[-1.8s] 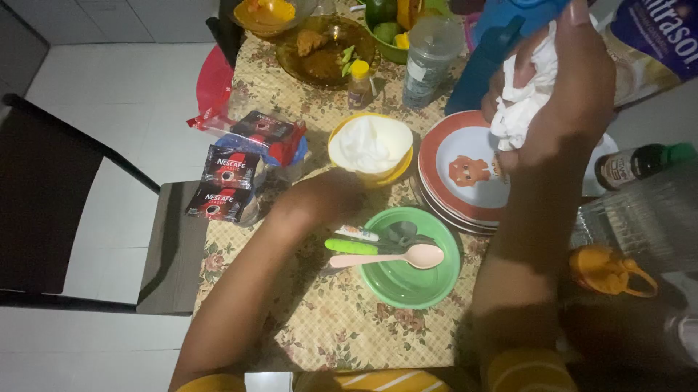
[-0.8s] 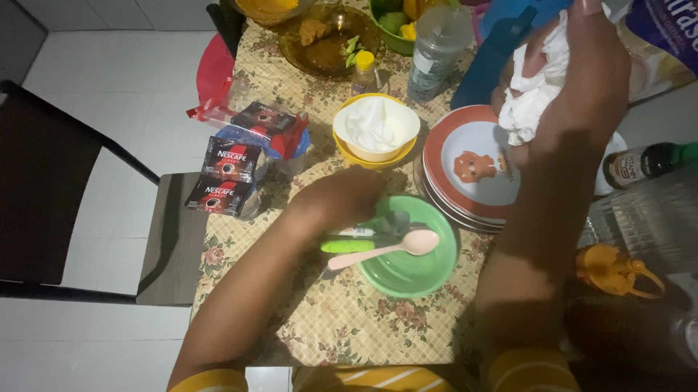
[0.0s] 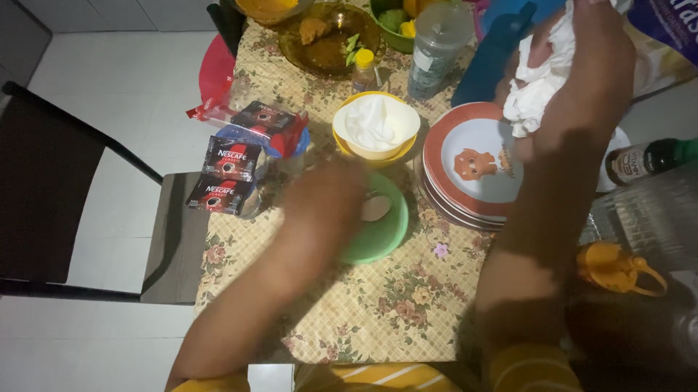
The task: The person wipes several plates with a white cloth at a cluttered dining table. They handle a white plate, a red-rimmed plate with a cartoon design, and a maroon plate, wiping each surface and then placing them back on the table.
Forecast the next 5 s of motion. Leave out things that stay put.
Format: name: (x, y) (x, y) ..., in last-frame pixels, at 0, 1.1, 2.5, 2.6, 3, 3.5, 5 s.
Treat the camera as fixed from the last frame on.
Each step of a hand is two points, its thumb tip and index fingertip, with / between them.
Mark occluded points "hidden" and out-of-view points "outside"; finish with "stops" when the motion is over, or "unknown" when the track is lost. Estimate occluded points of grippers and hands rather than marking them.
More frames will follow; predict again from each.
white cloth: (539, 85) (546, 88) (547, 88) (546, 87) (547, 89) (578, 81) (484, 96)
green bowl with spoons: (365, 218) (338, 211) (322, 197) (323, 196) (317, 194) (314, 194) (329, 185)
left hand: (351, 198)/(348, 185) (412, 234)/(401, 243) (410, 230)/(391, 216) (407, 213)/(393, 219) (353, 211)/(344, 206) (340, 195)/(336, 205) (463, 246)/(465, 239)
right hand: (534, 33)/(532, 33) (618, 2)/(565, 58) outside/(565, 50) (605, 9)/(569, 25) (603, 10)/(594, 7) outside/(625, 21) (504, 42)/(495, 17)

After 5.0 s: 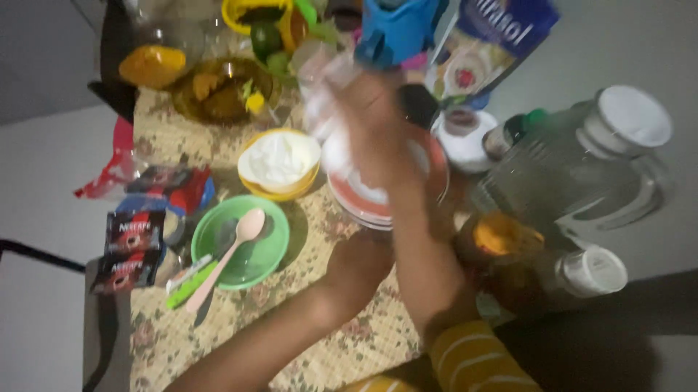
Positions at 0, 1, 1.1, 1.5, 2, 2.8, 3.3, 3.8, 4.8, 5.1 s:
white cloth: (332, 131) (292, 117) (291, 114) (304, 103) (378, 72) (413, 116) (413, 118) (414, 114) (469, 29) (414, 57)
purple flower hair tie: hidden (616, 120) (647, 105) (647, 104) (632, 115) (632, 115) (632, 115) (632, 115) hidden hidden
red-rimmed cartoon plate with white underside: (393, 174) (393, 174) (393, 174) (393, 174) (393, 174) (382, 165) (381, 165) (381, 162) (387, 130) (344, 125)
left hand: (383, 253)/(385, 246) (625, 123)/(619, 121) (658, 107)/(638, 116) (662, 105)/(659, 94) (369, 104)/(364, 100) (341, 152)/(326, 155) (339, 157)/(332, 155) (336, 168)/(330, 155) (285, 133)/(301, 145) (289, 148)/(318, 158)
right hand: (327, 87)/(316, 68) (277, 124)/(291, 142) (276, 121)/(291, 143) (307, 102)/(296, 130) (370, 76)/(364, 72) (404, 123)/(421, 114) (409, 127)/(422, 117) (407, 124)/(422, 123) (448, 43)/outside (384, 42)/(375, 30)

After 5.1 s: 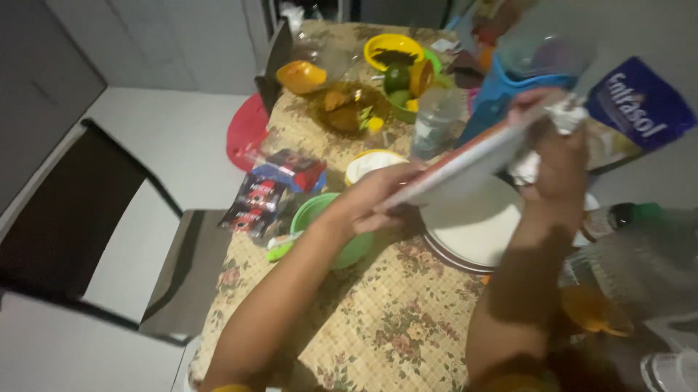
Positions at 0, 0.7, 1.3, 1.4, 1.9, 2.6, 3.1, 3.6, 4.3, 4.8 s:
white cloth: (558, 125) (556, 113) (469, 102) (484, 112) (483, 126) (396, 178) (400, 180) (396, 175) (469, 143) (421, 121)
red-rimmed cartoon plate with white underside: (464, 163) (466, 147) (449, 142) (451, 143) (445, 147) (440, 146) (453, 145) (469, 142) (455, 161) (472, 145)
left hand: (414, 167)/(431, 183) (363, 117)/(394, 140) (368, 117)/(403, 144) (386, 126)/(412, 157) (372, 130)/(399, 151) (367, 139)/(386, 162) (373, 137)/(394, 162) (376, 132)/(400, 160) (381, 130)/(401, 167) (384, 133)/(408, 157)
right hand: (535, 106)/(529, 95) (556, 77)/(596, 81) (458, 113)/(447, 100) (476, 103)/(468, 98) (467, 108)/(466, 106) (386, 159)/(386, 158) (387, 155)/(384, 155) (381, 152)/(381, 154) (456, 113)/(449, 127) (420, 139)/(421, 108)

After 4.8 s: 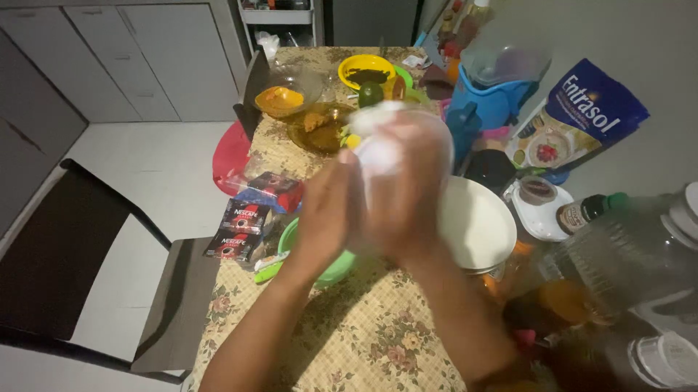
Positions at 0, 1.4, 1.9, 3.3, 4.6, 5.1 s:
white cloth: (380, 142) (438, 115) (450, 147) (417, 192) (399, 179) (443, 126)
red-rimmed cartoon plate with white underside: (406, 169) (371, 158) (390, 179) (384, 161) (377, 158) (380, 156)
left hand: (346, 156)/(375, 176) (295, 147)/(326, 162) (327, 150)/(367, 177) (306, 163)/(349, 196) (316, 164)/(355, 189) (303, 154)/(353, 177)
right hand: (381, 159)/(378, 130) (441, 117)/(436, 102) (425, 127)/(427, 133) (391, 156)/(385, 148) (385, 158)/(381, 141) (442, 124)/(434, 104)

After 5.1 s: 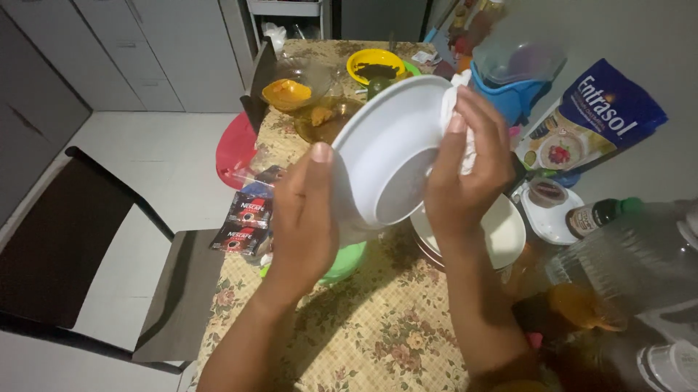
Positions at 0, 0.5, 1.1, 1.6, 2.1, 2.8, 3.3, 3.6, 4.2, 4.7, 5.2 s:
white cloth: (458, 122) (444, 124) (438, 138) (441, 146) (452, 137) (449, 149) (449, 152) (392, 203) (420, 171) (417, 170) (361, 211)
red-rimmed cartoon plate with white underside: (393, 152) (383, 149) (395, 165) (394, 168) (392, 160) (379, 163) (382, 163) (385, 158) (385, 165) (384, 164) (375, 141)
left hand: (314, 149)/(364, 173) (306, 147)/(354, 167) (346, 161)/(366, 188) (350, 164)/(373, 191) (327, 160)/(354, 186) (308, 152)/(347, 167) (303, 148)/(333, 183) (304, 149)/(326, 189) (311, 153)/(340, 186) (310, 154)/(337, 185) (273, 136)/(302, 154)
right hand: (457, 120)/(449, 99) (445, 126)/(435, 103) (419, 139)/(428, 103) (423, 140)/(435, 104) (441, 135)/(444, 109) (434, 137)/(434, 123) (430, 137)/(432, 125) (377, 180)/(379, 181) (429, 168)/(420, 171) (432, 166)/(419, 167) (342, 219)/(344, 212)

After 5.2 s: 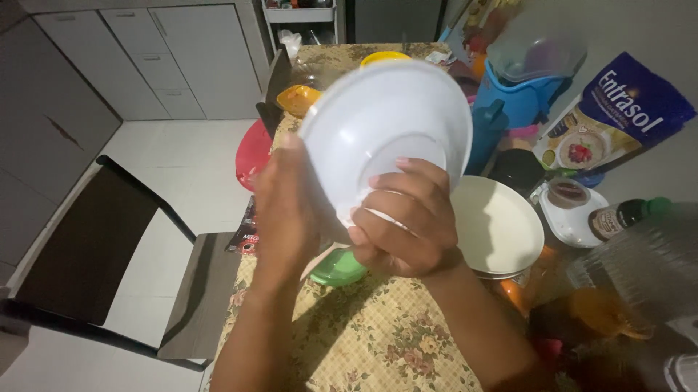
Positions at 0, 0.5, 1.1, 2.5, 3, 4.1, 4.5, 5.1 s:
white cloth: (373, 216) (434, 174) (456, 148) (459, 149) (537, 137) (394, 130) (375, 138) (376, 146)
red-rimmed cartoon plate with white underside: (387, 147) (371, 137) (390, 164) (394, 149) (426, 200) (382, 178) (406, 161) (398, 157)
left hand: (287, 143)/(315, 160) (250, 131)/(284, 128) (314, 135)/(362, 174) (298, 144)/(332, 130) (381, 168)/(401, 192) (361, 171)/(367, 172) (327, 151)/(358, 186) (332, 152)/(359, 179)
right hand: (354, 224)/(355, 217) (447, 160)/(439, 169) (456, 135)/(450, 98) (450, 142)/(468, 128) (563, 117)/(574, 107) (398, 161)/(394, 132) (368, 170)/(379, 151) (374, 171)/(376, 148)

